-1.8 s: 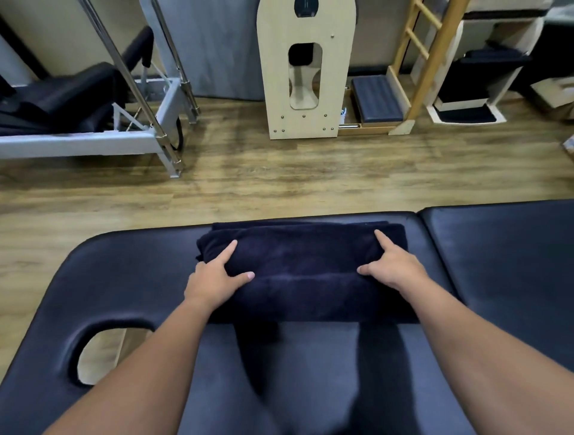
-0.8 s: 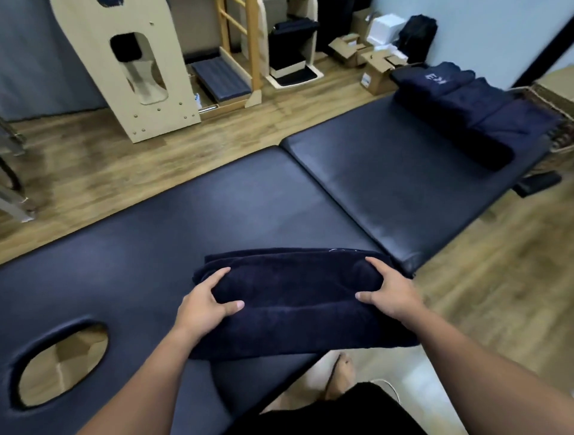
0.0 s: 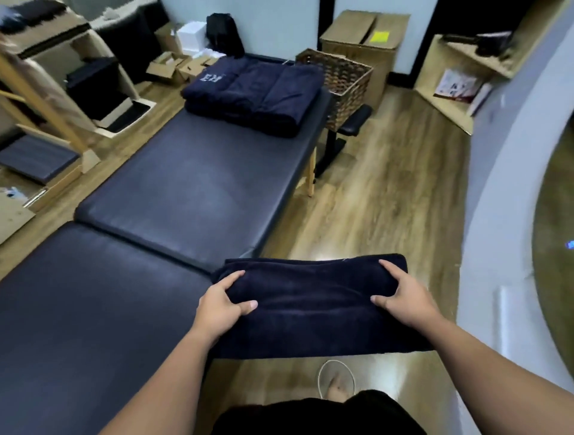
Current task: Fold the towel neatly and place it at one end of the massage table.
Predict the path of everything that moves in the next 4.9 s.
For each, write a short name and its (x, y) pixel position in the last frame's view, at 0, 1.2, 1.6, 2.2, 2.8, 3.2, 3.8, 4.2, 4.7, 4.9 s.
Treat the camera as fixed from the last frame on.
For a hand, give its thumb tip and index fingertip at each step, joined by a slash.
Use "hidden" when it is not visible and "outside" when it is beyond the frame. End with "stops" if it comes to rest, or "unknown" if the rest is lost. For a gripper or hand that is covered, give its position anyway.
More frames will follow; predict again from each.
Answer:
long folded navy towel: (316, 307) (399, 137) (410, 98) (375, 52) (328, 59) (324, 80) (322, 96) (322, 95) (321, 90) (321, 90)
left hand: (257, 306)/(245, 271) (361, 129)/(356, 114) (376, 91)/(370, 80) (344, 48)/(339, 38) (308, 54)/(310, 46) (304, 75)/(305, 69) (317, 93)/(309, 81) (319, 89)/(309, 81) (333, 63)/(330, 70) (338, 66)/(335, 75)
right hand: (372, 298)/(380, 259) (442, 141)/(459, 123) (446, 102)/(458, 87) (403, 49)/(409, 35) (345, 59)/(357, 55) (338, 88)/(346, 92) (340, 109)/(340, 99) (339, 108)/(338, 98) (348, 66)/(346, 74) (355, 65)/(351, 74)

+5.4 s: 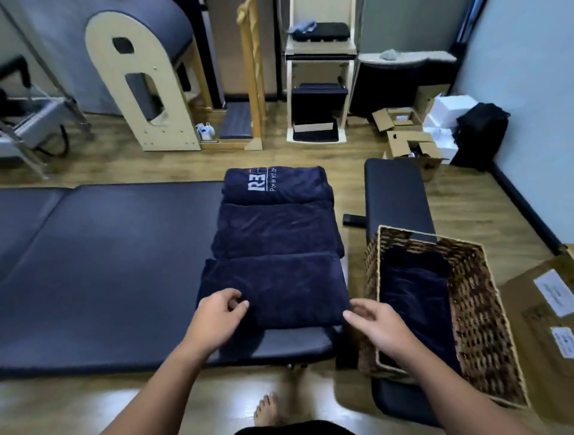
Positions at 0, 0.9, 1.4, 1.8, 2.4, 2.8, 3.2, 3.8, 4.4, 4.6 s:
folded navy towel: (274, 290) (281, 293) (409, 300) (445, 273) (425, 264) (421, 268) (425, 266) (431, 264) stops
left hand: (244, 302)/(240, 295) (244, 294)/(235, 269) (368, 290)/(353, 261) (409, 263)/(392, 240) (404, 257)/(399, 244) (391, 282)/(395, 250) (408, 281)/(395, 257) (407, 308)/(400, 313) (318, 280)/(319, 278) (277, 254)/(275, 249)
right hand: (343, 319)/(349, 309) (327, 288)/(340, 264) (457, 307)/(467, 285) (486, 280)/(502, 265) (435, 280)/(443, 262) (427, 280)/(438, 261) (433, 279)/(439, 266) (448, 314)/(440, 313) (378, 277)/(373, 273) (342, 248)/(343, 244)

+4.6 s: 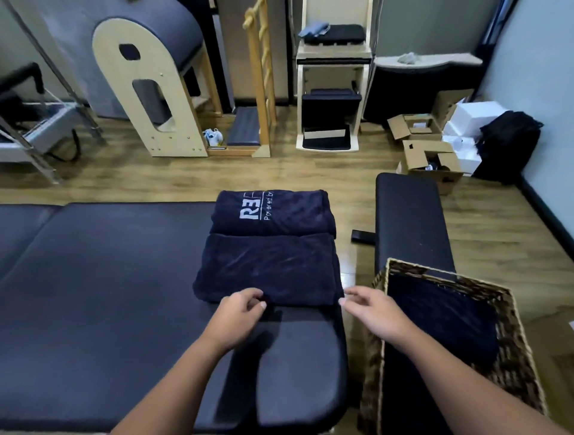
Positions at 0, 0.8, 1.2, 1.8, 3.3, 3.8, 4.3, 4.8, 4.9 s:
folded navy towel: (269, 269) (277, 277) (379, 317) (444, 364) (429, 360) stops
folded navy towel with white logo: (274, 213) (274, 213) (274, 213) (274, 213) (274, 213) (274, 218) (275, 226) (300, 253) (319, 266)
left hand: (263, 303)/(263, 295) (243, 278)/(234, 248) (343, 312)/(332, 280) (413, 349)/(405, 320) (353, 323)/(347, 325) (248, 218)/(239, 207) (255, 218)/(232, 194) (275, 249)/(256, 229) (292, 260)/(276, 239)
right hand: (340, 301)/(341, 293) (315, 275)/(328, 250) (430, 321)/(438, 296) (500, 375)/(512, 351) (401, 331)/(401, 329) (320, 224)/(328, 213) (295, 218)/(317, 194) (336, 246)/(351, 220) (358, 263)/(373, 236)

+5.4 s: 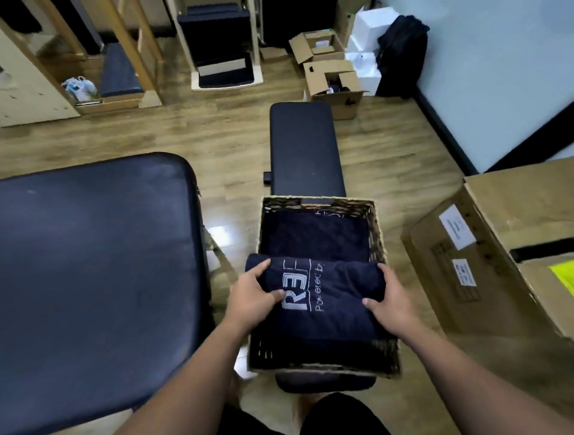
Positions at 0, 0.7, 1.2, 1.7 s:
folded navy towel with white logo: (318, 298) (323, 328) stops
left hand: (285, 295)/(268, 261) (292, 339)/(296, 297) (288, 341)/(295, 303) (284, 346)/(282, 330)
right hand: (360, 301)/(376, 264) (361, 345)/(351, 310) (345, 364)/(346, 313) (349, 362)/(349, 348)

